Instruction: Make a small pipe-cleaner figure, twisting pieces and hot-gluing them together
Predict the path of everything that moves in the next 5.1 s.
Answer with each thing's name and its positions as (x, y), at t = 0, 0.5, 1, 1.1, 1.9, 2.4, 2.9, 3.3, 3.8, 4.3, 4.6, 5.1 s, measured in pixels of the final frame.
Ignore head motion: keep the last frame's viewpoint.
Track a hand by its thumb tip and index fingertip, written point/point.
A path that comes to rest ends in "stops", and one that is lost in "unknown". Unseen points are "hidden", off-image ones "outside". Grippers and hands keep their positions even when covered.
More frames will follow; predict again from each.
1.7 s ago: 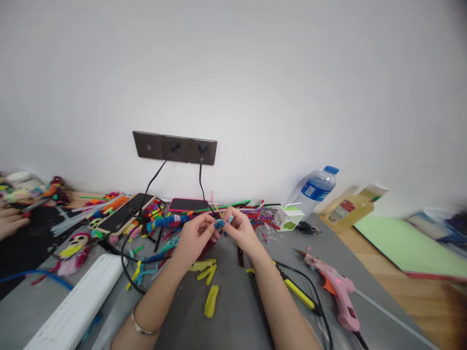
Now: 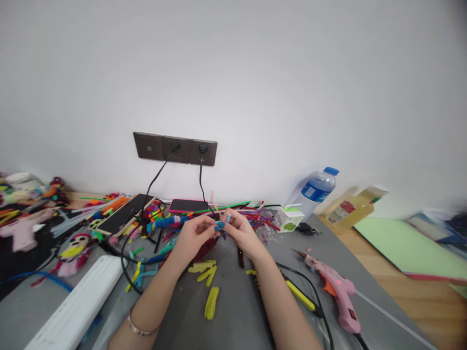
small blue and yellow pipe-cleaner figure: (221, 225) (225, 221) (221, 225) (221, 225) (216, 219) (216, 219) (214, 219) (215, 219) (211, 214) stops
pink hot glue gun: (335, 284) (335, 284) (335, 284) (335, 284) (335, 284) (334, 279) (345, 281) (422, 276) (257, 216) (247, 222) stops
left hand: (221, 227)/(218, 228) (222, 231)/(218, 232) (219, 227)/(217, 229) (219, 228)/(217, 230) (215, 221)/(208, 223) (215, 222)/(210, 220) (213, 222)/(210, 220) (215, 220)/(210, 220) (211, 215)/(207, 215) (207, 215)/(204, 214) stops
right hand: (220, 222)/(223, 225) (223, 219)/(228, 221) (219, 224)/(224, 225) (219, 225)/(223, 225) (281, 191)/(268, 197) (321, 275)/(338, 292) (344, 287)/(349, 303) (390, 273)/(372, 272) (255, 224)/(242, 228) (244, 232)/(235, 239) stops

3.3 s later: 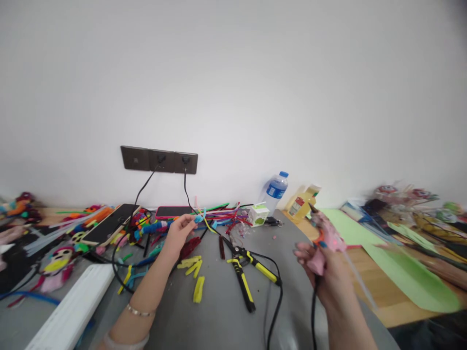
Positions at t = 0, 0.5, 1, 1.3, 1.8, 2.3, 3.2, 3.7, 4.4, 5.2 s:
pink hot glue gun: (327, 236) (231, 211) (225, 217) (224, 217) (223, 217) (224, 218) (224, 218) (281, 213) (298, 258) (292, 262)
right hand: (315, 239)/(309, 243) (231, 218)/(222, 223) (223, 226)/(217, 234) (222, 226)/(216, 235) (222, 227)/(218, 236) (222, 227)/(218, 237) (221, 227)/(219, 237) (280, 221)/(280, 236) (295, 267)/(296, 274) (210, 221)/(208, 216)

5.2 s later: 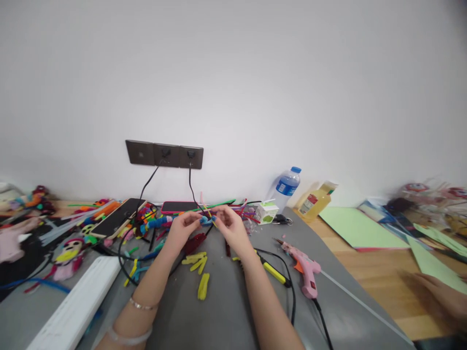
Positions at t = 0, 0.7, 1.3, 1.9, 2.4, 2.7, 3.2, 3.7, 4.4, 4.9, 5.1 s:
small blue and yellow pipe-cleaner figure: (206, 220) (204, 219) (205, 220) (210, 225) (213, 228) stops
left hand: (206, 220)/(202, 219) (204, 217)/(202, 218) (205, 220)/(201, 218) (208, 224)/(205, 225) (209, 228)/(209, 229) (209, 229)/(211, 230) (208, 229)/(211, 230) (209, 230)/(212, 230) (210, 230)/(214, 231) (212, 231)/(214, 232) (212, 231)/(214, 227)
right hand: (215, 217)/(213, 212) (213, 220)/(216, 219) (215, 219)/(217, 220) (215, 219)/(218, 221) stops

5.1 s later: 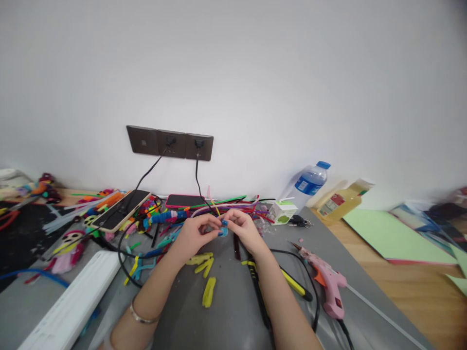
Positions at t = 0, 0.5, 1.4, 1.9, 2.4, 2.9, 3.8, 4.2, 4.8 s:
left hand: (220, 231)/(222, 227) (219, 231)/(223, 218) stops

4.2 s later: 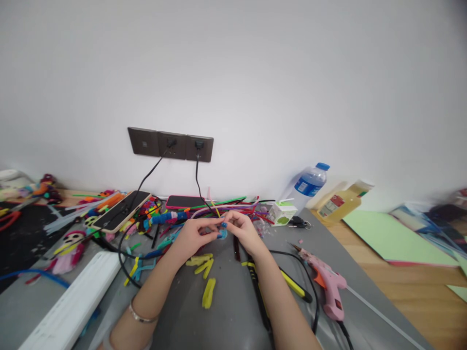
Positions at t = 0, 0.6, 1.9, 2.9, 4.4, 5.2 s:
small blue and yellow pipe-cleaner figure: (223, 232) (223, 232) (223, 232) (219, 221) (217, 222) (219, 227)
left hand: (220, 234)/(225, 220) (218, 234)/(224, 219) (219, 235)/(225, 221) (214, 221)/(217, 218) (216, 222)/(213, 221) (220, 228)/(219, 229)

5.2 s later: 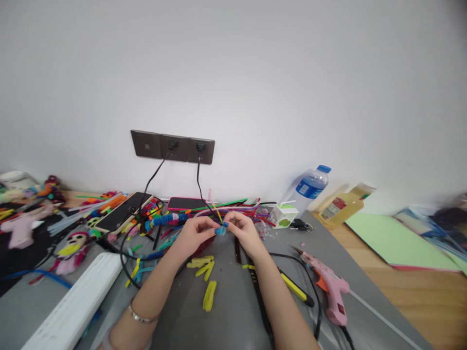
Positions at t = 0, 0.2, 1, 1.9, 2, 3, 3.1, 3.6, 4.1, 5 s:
left hand: (222, 230)/(220, 231) (221, 231)/(220, 233) (221, 233)/(219, 232) (220, 229)/(213, 229) (220, 230)/(213, 229) (217, 225)/(213, 226) (216, 224)/(213, 225) (218, 227)/(215, 226) (215, 227)/(216, 225) (218, 226)/(218, 230)

